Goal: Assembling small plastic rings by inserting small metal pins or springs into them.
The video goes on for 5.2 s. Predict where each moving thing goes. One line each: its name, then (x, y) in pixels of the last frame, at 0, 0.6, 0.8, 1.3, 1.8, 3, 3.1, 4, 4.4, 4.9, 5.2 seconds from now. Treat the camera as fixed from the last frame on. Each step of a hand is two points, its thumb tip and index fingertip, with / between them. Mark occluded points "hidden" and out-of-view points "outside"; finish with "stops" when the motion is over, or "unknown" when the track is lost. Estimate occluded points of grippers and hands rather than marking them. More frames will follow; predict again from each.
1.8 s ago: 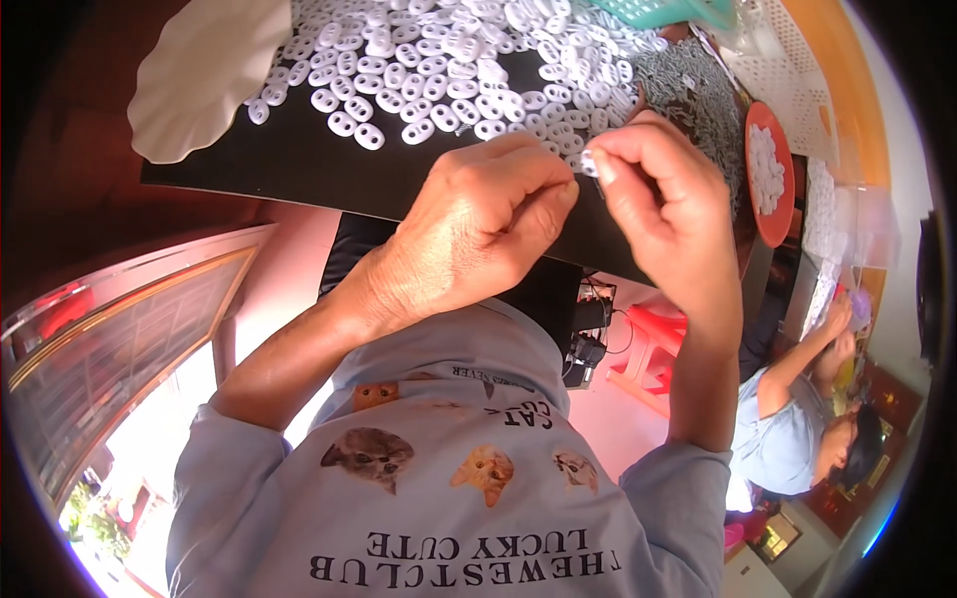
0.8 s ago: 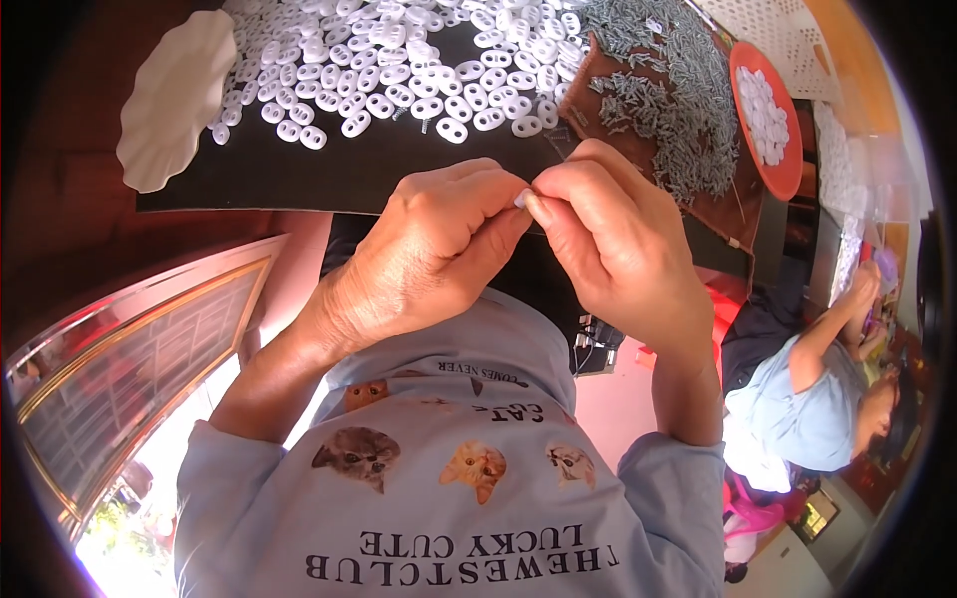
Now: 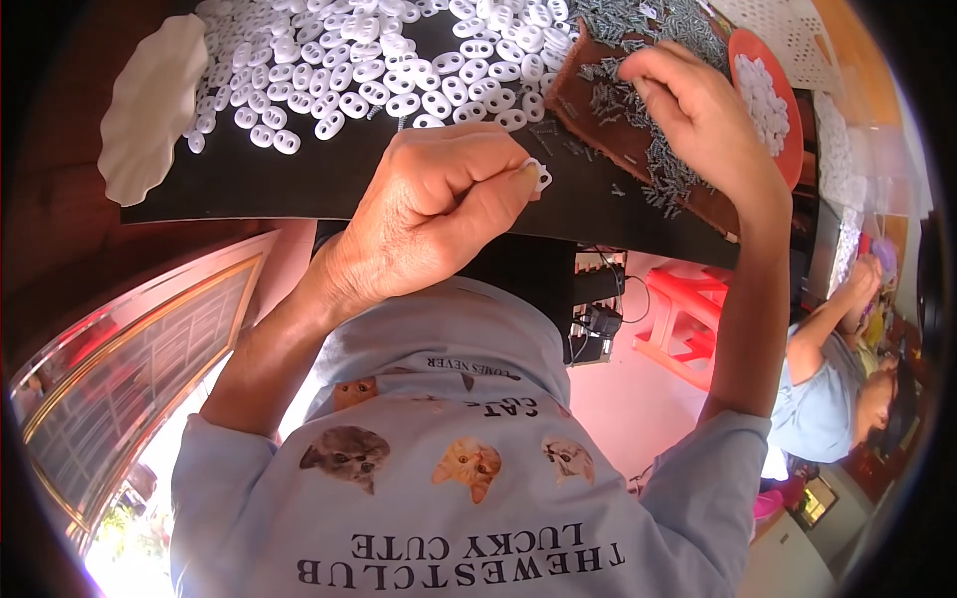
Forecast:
small white plastic insert: (537, 175) (541, 180) (538, 178) (538, 177) (537, 177) (515, 145) (515, 143) (527, 147) (528, 150) (525, 149) (518, 149)
left hand: (517, 180)/(519, 188) (514, 179)/(520, 187) (516, 181)/(519, 188) (516, 177)/(518, 188) (514, 179)/(516, 187) (481, 141)/(524, 150) (480, 142)/(522, 150) (510, 146)/(526, 171) (513, 152)/(525, 182) (511, 147)/(523, 183) (505, 146)/(518, 181)
right hand: (648, 83)/(636, 69) (668, 93)/(672, 84) (650, 65)/(650, 58) (634, 57)/(639, 52) (642, 61)/(643, 61) (558, 142)/(539, 113) (560, 143)/(537, 111) (553, 119)/(562, 126) (552, 115)/(564, 125) (533, 127)/(552, 136) (518, 124)/(546, 138)

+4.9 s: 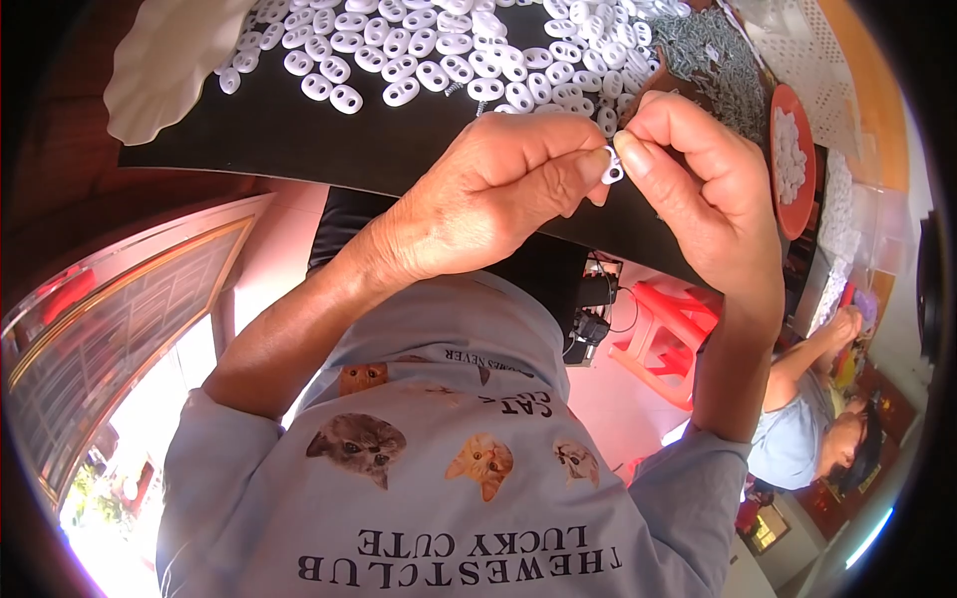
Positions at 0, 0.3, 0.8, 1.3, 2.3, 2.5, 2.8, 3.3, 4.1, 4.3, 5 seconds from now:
small white plastic insert: (612, 167) (604, 165) (602, 163) (601, 160) (595, 163) (592, 163) (596, 166) (594, 158) (569, 145) (570, 150) (562, 156)
small metal spring: (615, 149) (616, 150) (617, 151) (610, 149) hidden hidden hidden hidden hidden hidden (576, 149)
left hand: (606, 165)/(597, 197) (600, 162)/(592, 195) (594, 156)/(586, 195) (594, 152)/(588, 193) (588, 150)/(582, 189) (585, 148)/(582, 188) (584, 150)/(575, 192) (585, 146)/(577, 190) (558, 136)/(542, 172) (558, 142)/(539, 168) (556, 153)/(535, 174)
right hand: (624, 148)/(639, 161) (614, 143)/(634, 163) (625, 142)/(626, 159) (619, 149)/(623, 150) (617, 150)/(625, 156) (612, 147)/(621, 154) (604, 143)/(619, 152) (606, 143)/(611, 157) outside (577, 3)/outside (549, 10)/outside

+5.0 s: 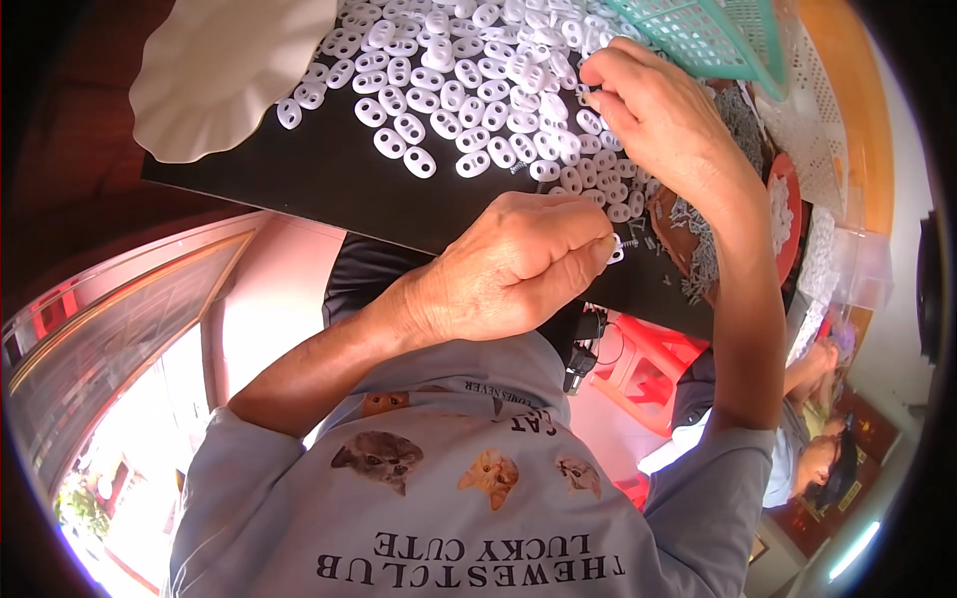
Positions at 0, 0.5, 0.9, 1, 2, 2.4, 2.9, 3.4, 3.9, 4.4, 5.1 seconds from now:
small white plastic insert: (615, 250) (613, 249) (616, 246) (616, 246) (606, 238) (603, 249) (603, 253) (590, 229) (578, 213) (574, 214) (566, 213)
small metal spring: (627, 245) (627, 243) (631, 241) (632, 241) (618, 227) (618, 241) (617, 245) (606, 218) (595, 203) (593, 204) (587, 203)
white oval two-hole plastic shell: (585, 94) (576, 78) (590, 71) (586, 68) (642, 222) (637, 236) (635, 238) (617, 232) (596, 226) (589, 230) (581, 228)
left hand: (613, 250)/(588, 259) (611, 250)/(587, 259) (614, 249)/(592, 259) (615, 253)/(595, 260) (588, 228)/(599, 240) (590, 242)/(598, 250) (591, 248)/(597, 251) (565, 216)/(581, 239) (549, 191)/(573, 224) (544, 199)/(570, 232) (537, 178)/(544, 238)
right hand: (603, 93)/(603, 75) (580, 82)/(591, 61) (590, 85)/(596, 65) (595, 101)/(598, 84) (651, 215)/(637, 234) (647, 230)/(637, 246) (647, 228)/(635, 246) (598, 229)/(594, 237) (596, 243)/(603, 210) (592, 247)/(597, 216) (586, 248)/(589, 221)

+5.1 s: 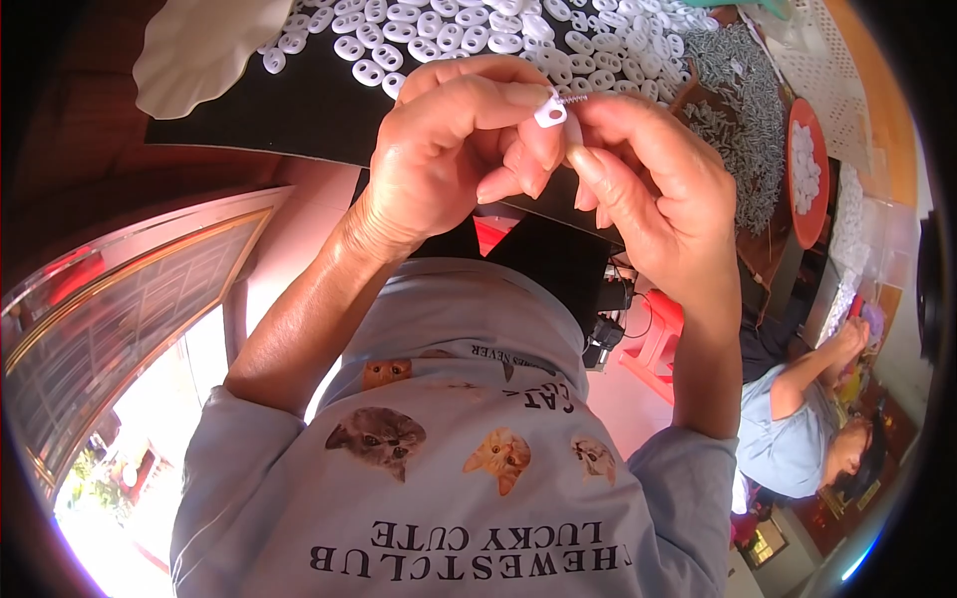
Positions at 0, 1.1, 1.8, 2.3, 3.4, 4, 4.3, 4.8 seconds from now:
small white plastic insert: (550, 111) (597, 146) (600, 141) (594, 138) hidden hidden hidden hidden
small metal spring: (573, 99) (608, 134) hidden hidden hidden hidden hidden hidden
white oval two-hole plastic shell: (573, 132) (631, 119) (610, 129) (606, 129) (603, 167) (604, 170) stops
left hand: (513, 75)/(529, 142) (569, 131)/(590, 156) (581, 129)/(588, 167) (570, 128)/(573, 172) (590, 142)/(581, 178) (584, 143)/(574, 186) (574, 142)/(566, 186) (585, 145)/(565, 187)
right hand: (581, 155)/(581, 124) (649, 108)/(630, 130) (622, 126)/(627, 149) (578, 172)/(624, 135) (563, 175)/(617, 145) (557, 183)/(620, 168) (553, 177)/(611, 166) (576, 190)/(621, 165)

